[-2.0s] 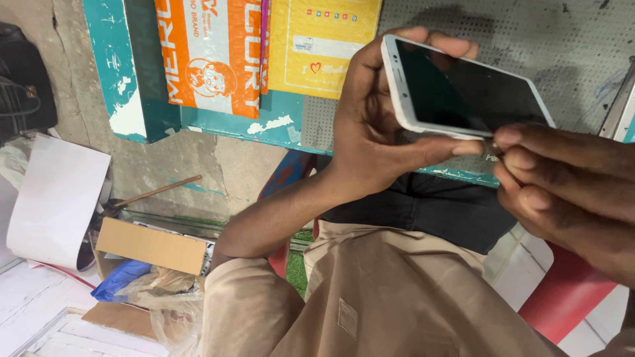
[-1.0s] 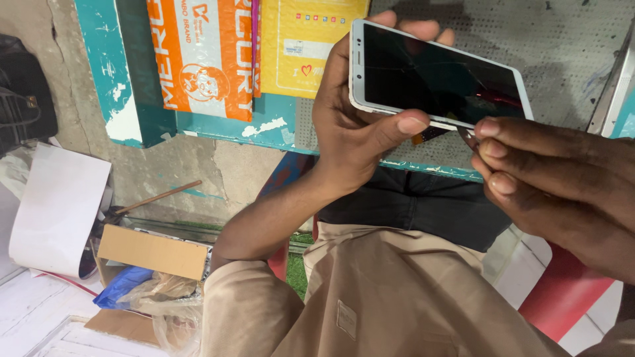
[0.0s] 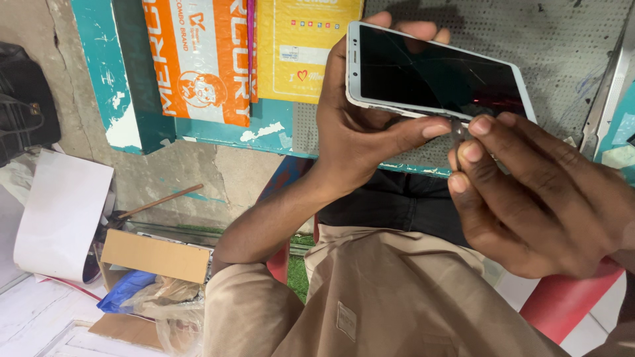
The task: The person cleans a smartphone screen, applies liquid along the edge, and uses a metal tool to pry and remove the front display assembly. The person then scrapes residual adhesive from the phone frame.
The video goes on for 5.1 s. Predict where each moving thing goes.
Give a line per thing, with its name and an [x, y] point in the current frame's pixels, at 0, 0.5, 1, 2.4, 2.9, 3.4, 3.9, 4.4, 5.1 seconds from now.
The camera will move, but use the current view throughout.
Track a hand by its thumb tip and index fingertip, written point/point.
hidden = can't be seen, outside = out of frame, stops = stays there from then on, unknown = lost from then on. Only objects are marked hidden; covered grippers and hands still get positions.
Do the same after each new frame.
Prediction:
white smartphone with cracked screen: [437, 74] [438, 80] [435, 84] [432, 77] [433, 79] [439, 78] [435, 76] [431, 75] [424, 78]
thin metal pry tool: [457, 133] [456, 142] [450, 147] [460, 148] [457, 146] [461, 139] [455, 134] [447, 134] [442, 139]
left hand: [440, 129]/[384, 20] [443, 143]/[380, 34] [439, 141]/[380, 20] [433, 128]/[379, 17] [436, 135]/[380, 20] [442, 128]/[380, 21] [438, 126]/[378, 21] [433, 124]/[373, 21] [431, 128]/[368, 27]
right hand: [459, 168]/[462, 165] [458, 173]/[459, 169] [463, 179]/[456, 176] [472, 201]/[470, 192] [466, 201]/[463, 187] [468, 169]/[466, 170] [455, 156]/[460, 163] [443, 168]/[453, 164] [439, 176]/[452, 167]

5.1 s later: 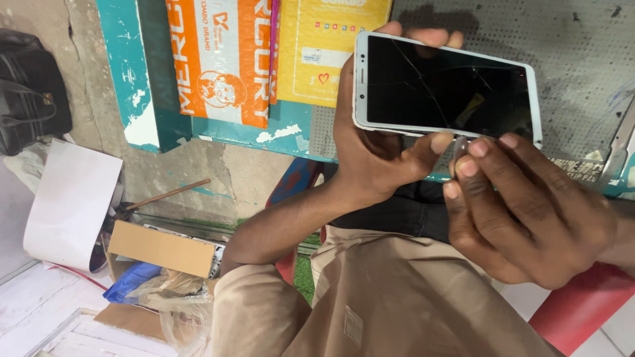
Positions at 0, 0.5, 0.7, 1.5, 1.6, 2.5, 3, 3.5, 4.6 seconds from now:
white smartphone with cracked screen: [446, 88] [454, 90] [455, 90] [452, 83] [456, 83] [463, 87] [455, 81] [436, 75] [425, 72]
thin metal pry tool: [459, 150] [467, 153] [484, 161] [492, 147] [494, 148] [494, 146] [496, 141] [500, 138] [496, 133]
left hand: [451, 139]/[391, 35] [451, 139]/[395, 38] [452, 137]/[397, 37] [447, 130]/[396, 25] [449, 130]/[400, 27] [456, 137]/[405, 27] [449, 130]/[397, 29] [427, 114]/[380, 26] [411, 105]/[374, 28]
right hand: [455, 187]/[469, 178] [469, 191]/[472, 190] [481, 203]/[487, 198] [500, 186]/[504, 179] [500, 184]/[506, 179] [491, 160]/[495, 162] [496, 171]/[503, 169] [503, 184]/[510, 177] [493, 165]/[501, 149]

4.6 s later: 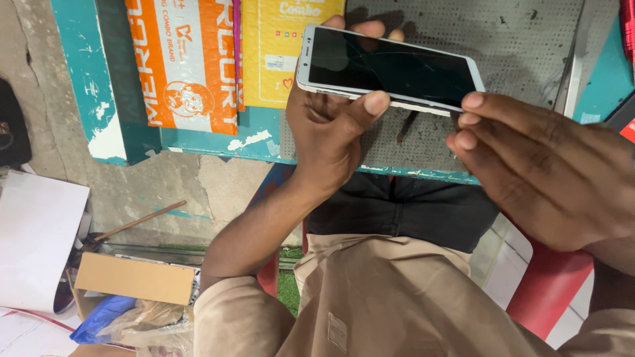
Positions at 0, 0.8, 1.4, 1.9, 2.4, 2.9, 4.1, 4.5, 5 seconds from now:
white smartphone with cracked screen: [389, 70] [397, 67] [398, 72] [388, 70] [380, 66] [378, 65] [373, 67] [376, 77] [381, 89]
thin metal pry tool: [455, 120] [460, 108] [455, 118] [448, 114] [479, 111] [469, 105] [483, 114] [495, 121] [485, 146]
left hand: [379, 101]/[339, 34] [390, 103]/[343, 24] [416, 120]/[355, 28] [408, 111]/[349, 31] [395, 104]/[344, 26] [396, 103]/[336, 29] [389, 106]/[328, 30] [387, 123]/[338, 31] [383, 129]/[353, 30]
right hand: [457, 150]/[461, 134] [465, 126]/[460, 117] [450, 136]/[457, 125] [443, 141]/[448, 129] [482, 134]/[496, 125] [477, 122]/[473, 119] [488, 145]/[501, 122] [516, 149]/[528, 133] [518, 168]/[522, 159]

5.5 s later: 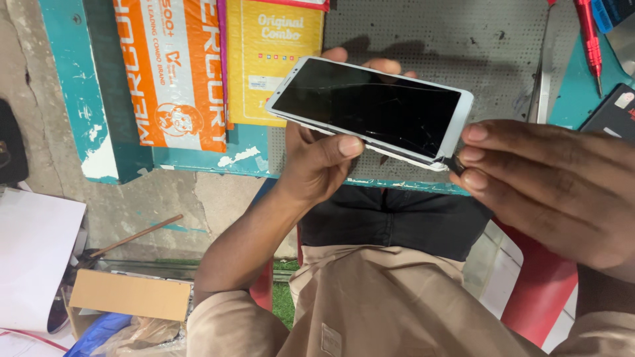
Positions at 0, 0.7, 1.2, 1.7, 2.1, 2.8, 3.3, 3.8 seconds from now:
thin metal pry tool: [453, 166] [459, 169] [484, 159] [475, 163] [471, 165] [457, 166] [455, 164] [465, 159]
left hand: [361, 145]/[344, 61] [359, 145]/[351, 61] [355, 149]/[354, 62] [354, 148]/[356, 62] [355, 151]/[358, 65] [349, 146]/[356, 64] stops
right hand: [472, 191]/[461, 174] [463, 187]/[463, 164] [536, 186]/[502, 158] [556, 182]/[507, 159] [539, 180]/[517, 162] [493, 201]/[483, 180] [476, 187]/[482, 180] [462, 177]/[453, 146]

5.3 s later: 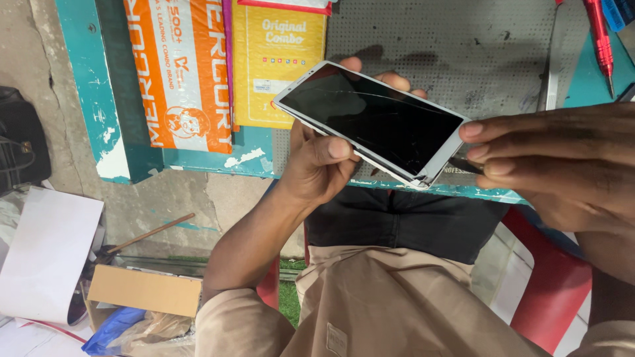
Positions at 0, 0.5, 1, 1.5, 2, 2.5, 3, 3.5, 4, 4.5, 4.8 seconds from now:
white smartphone with cracked screen: [371, 120] [374, 120] [376, 119] [364, 118] [360, 124] [360, 132] [365, 133] [369, 129] [369, 128] [362, 125] [364, 125]
thin metal pry tool: [465, 166] [460, 163] [452, 161] [448, 164] [466, 174] [479, 178] [476, 177] [470, 174] [468, 168] [459, 160] [465, 152]
left hand: [349, 150]/[356, 70] [350, 148]/[359, 72] [349, 148]/[361, 70] [344, 152]/[347, 63] [348, 171]/[338, 62] [353, 179]/[337, 77] [337, 173]/[350, 69] [332, 155]/[360, 70] [334, 152]/[361, 68] [327, 150]/[353, 67] [330, 154]/[350, 66]
right hand: [512, 197]/[498, 168] [481, 200]/[470, 174] [480, 197]/[471, 178] [474, 197]/[460, 176] [480, 188]/[470, 172] [487, 187]/[499, 183] [493, 193]/[501, 181] [512, 195]/[506, 176] [483, 170]/[482, 144] [487, 183]/[493, 172] [487, 169]/[493, 165]

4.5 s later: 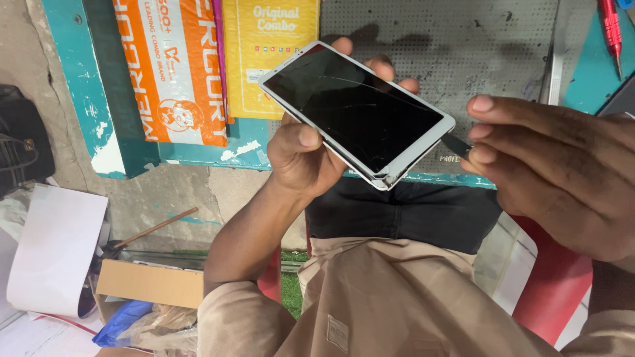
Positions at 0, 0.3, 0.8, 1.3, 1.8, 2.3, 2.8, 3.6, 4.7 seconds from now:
white smartphone with cracked screen: [355, 112] [356, 111] [353, 108] [348, 101] [354, 108] [357, 107] [352, 104] [353, 101] [340, 107]
thin metal pry tool: [455, 146] [461, 137] [456, 129] [442, 123] [458, 140] [455, 134] [443, 132] [451, 126] [362, 161]
left hand: [320, 138]/[345, 52] [322, 141]/[342, 50] [316, 136]/[339, 51] [308, 122]/[342, 51] [316, 128]/[347, 52] [322, 129]/[349, 51] [317, 125]/[344, 50] [321, 129]/[337, 49] [390, 164]/[297, 76]
right hand: [485, 170]/[489, 156] [485, 155]/[489, 149] [473, 151]/[472, 136] [461, 146]/[463, 131] [488, 158]/[492, 141] [464, 153]/[448, 125] [468, 149]/[463, 136] [461, 143]/[464, 128] [378, 175]/[381, 170]

